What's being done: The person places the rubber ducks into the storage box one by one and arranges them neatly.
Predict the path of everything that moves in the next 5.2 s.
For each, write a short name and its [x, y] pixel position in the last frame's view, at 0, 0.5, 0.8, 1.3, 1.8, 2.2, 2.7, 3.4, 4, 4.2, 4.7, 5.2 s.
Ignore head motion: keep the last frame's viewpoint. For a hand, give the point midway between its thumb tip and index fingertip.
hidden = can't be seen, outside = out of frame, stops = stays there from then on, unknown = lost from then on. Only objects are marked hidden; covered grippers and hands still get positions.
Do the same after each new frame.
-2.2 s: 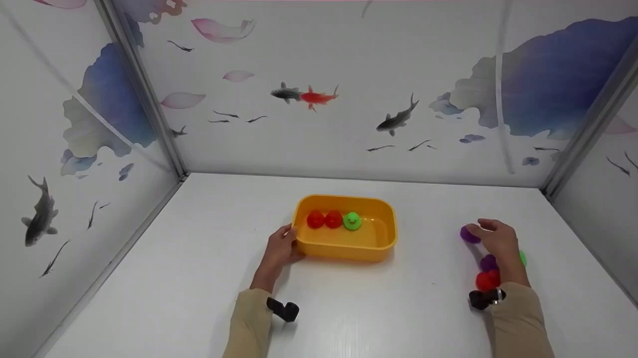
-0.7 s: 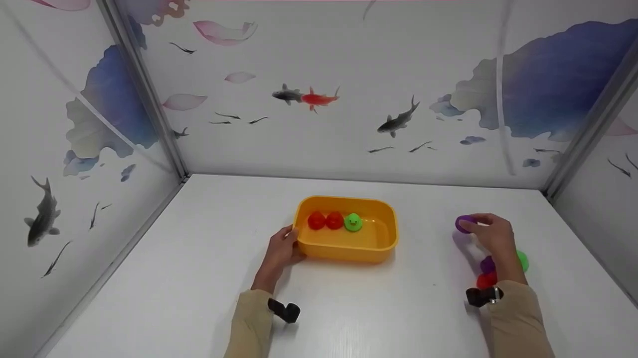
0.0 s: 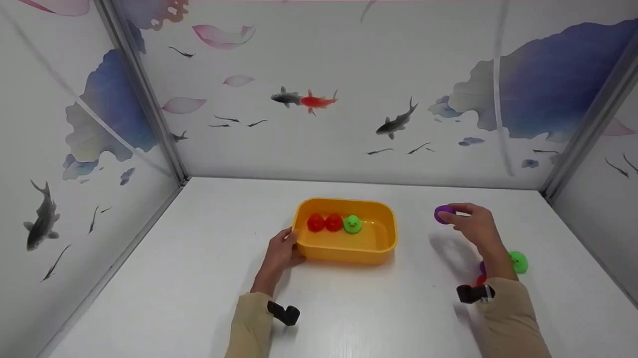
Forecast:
purple rubber duck: [444, 214] [419, 212] [403, 210] [385, 211] [375, 216] [372, 222] stops
right hand: [447, 209] [422, 208] [408, 205] [391, 207] [380, 212] [376, 218] [376, 220] [389, 218] [424, 221] [439, 216] [482, 216] [514, 227]

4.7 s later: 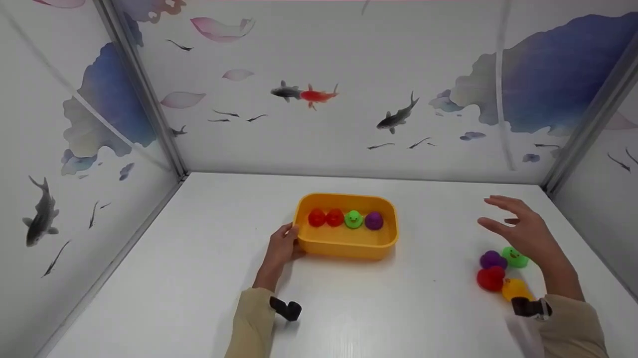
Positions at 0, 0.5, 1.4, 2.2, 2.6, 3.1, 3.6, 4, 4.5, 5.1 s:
green rubber duck: [515, 258] [515, 258] [515, 258] [514, 255] [509, 240] [494, 229] [459, 222] [422, 216] [391, 206] [363, 209]
right hand: [483, 211] [515, 221] [516, 246] [516, 247] [510, 236] [494, 225] [459, 218] [423, 211] [393, 201] [365, 205]

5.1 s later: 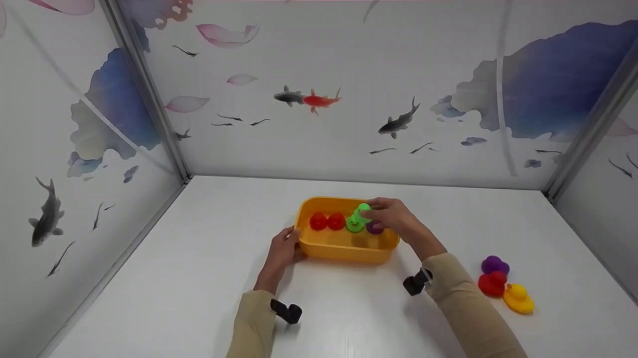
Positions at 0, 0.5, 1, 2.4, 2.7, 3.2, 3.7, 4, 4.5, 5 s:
green rubber duck: [364, 213] [343, 217] [328, 226] [313, 237] stops
right hand: [366, 209] [345, 214] [328, 223] [318, 236] [319, 235] [337, 227] [369, 230] [386, 231] [426, 213] [479, 209]

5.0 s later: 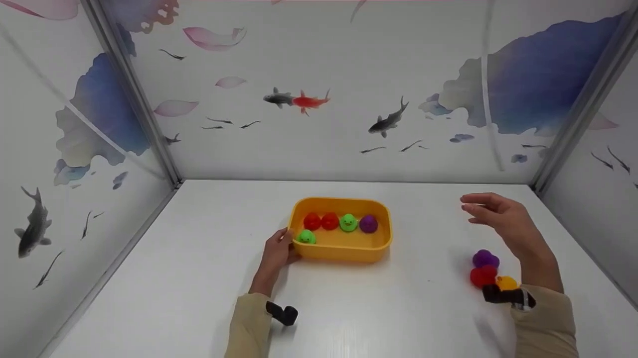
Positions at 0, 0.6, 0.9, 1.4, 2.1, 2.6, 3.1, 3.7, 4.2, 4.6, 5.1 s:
purple rubber duck: [485, 260] [485, 260] [485, 260] [483, 259] [482, 258] [479, 244] [459, 232] [436, 224] [419, 221] [397, 221] [373, 213]
right hand: [468, 204] [488, 230] [484, 243] [483, 252] [486, 255] [480, 241] [462, 229] [440, 221] [422, 218] [401, 218] [378, 211]

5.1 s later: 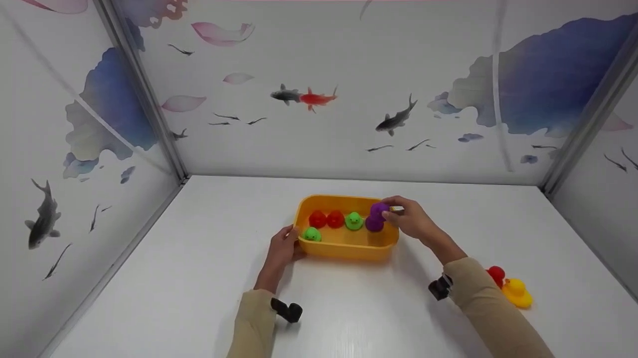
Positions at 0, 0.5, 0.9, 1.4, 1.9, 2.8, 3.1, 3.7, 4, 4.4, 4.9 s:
purple rubber duck: [380, 212] [359, 219] [346, 221] [334, 233] stops
right hand: [385, 210] [363, 218] [350, 221] [340, 231] [338, 233] [347, 227] [363, 230] [420, 229] [449, 228] [492, 228] [508, 246]

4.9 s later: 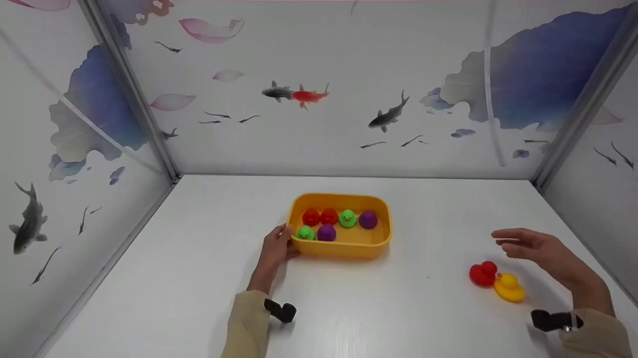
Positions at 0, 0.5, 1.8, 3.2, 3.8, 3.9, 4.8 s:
red rubber duck: [483, 273] [483, 273] [483, 273] [438, 251] [420, 244] [419, 244] [393, 234]
right hand: [500, 241] [502, 258] [485, 265] [438, 243] [422, 240] [420, 241] [397, 234]

